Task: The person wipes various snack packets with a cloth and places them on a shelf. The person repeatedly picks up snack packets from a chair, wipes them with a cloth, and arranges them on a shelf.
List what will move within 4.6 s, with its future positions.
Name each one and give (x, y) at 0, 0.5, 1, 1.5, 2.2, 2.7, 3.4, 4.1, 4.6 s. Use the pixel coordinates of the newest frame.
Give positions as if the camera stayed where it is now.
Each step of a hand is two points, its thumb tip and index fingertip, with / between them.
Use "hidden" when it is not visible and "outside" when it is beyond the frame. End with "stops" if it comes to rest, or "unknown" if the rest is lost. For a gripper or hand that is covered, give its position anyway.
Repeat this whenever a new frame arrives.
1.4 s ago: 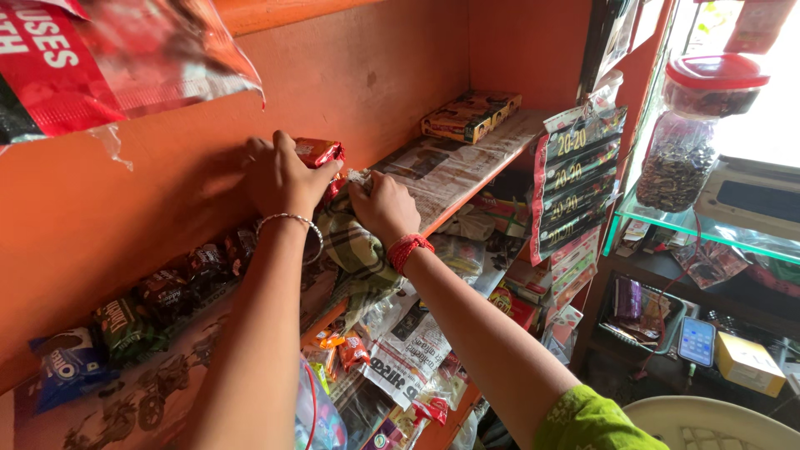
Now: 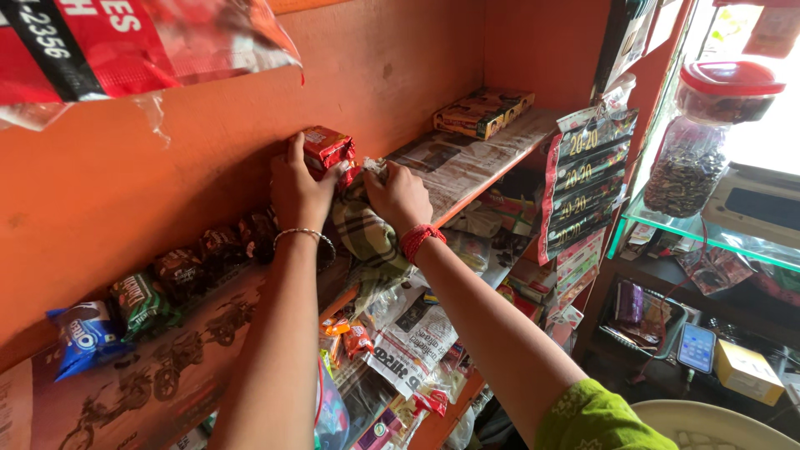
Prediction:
green checked cloth: (366, 231) (367, 232) (372, 235) (380, 237) (526, 294) (697, 444) outside outside outside
left hand: (342, 169)/(297, 135) (344, 184)/(294, 138) (312, 193)/(293, 137) (340, 228)/(332, 197) (521, 278)/(511, 243) (669, 407)/(686, 367) outside outside outside
right hand: (366, 173)/(380, 175) (367, 174)/(382, 175) (370, 176)/(385, 180) (378, 170)/(389, 164) (536, 238)/(564, 213) (714, 399)/(724, 390) outside outside outside

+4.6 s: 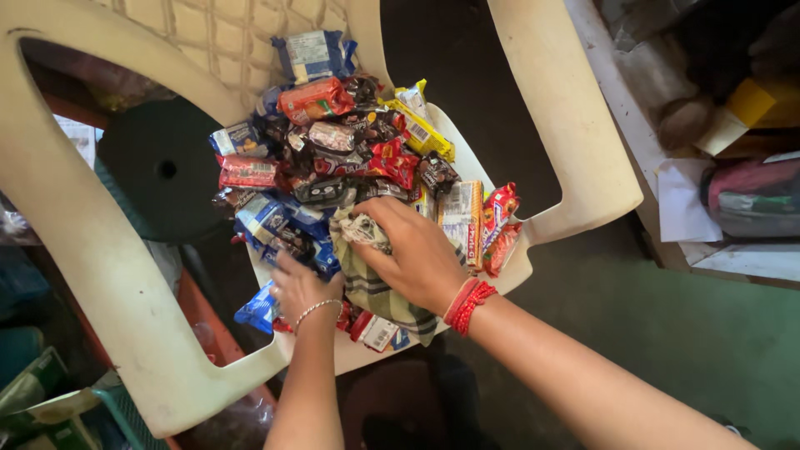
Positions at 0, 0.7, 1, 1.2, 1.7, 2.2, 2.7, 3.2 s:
green checked cloth: (375, 275) (290, 281) (185, 321) hidden hidden hidden hidden hidden
left hand: (342, 276)/(278, 253) (263, 254)/(309, 232) (169, 275)/(234, 230) outside/(69, 183) outside unknown
right hand: (354, 244)/(358, 212) (259, 358)/(257, 292) (175, 278)/(156, 162) unknown

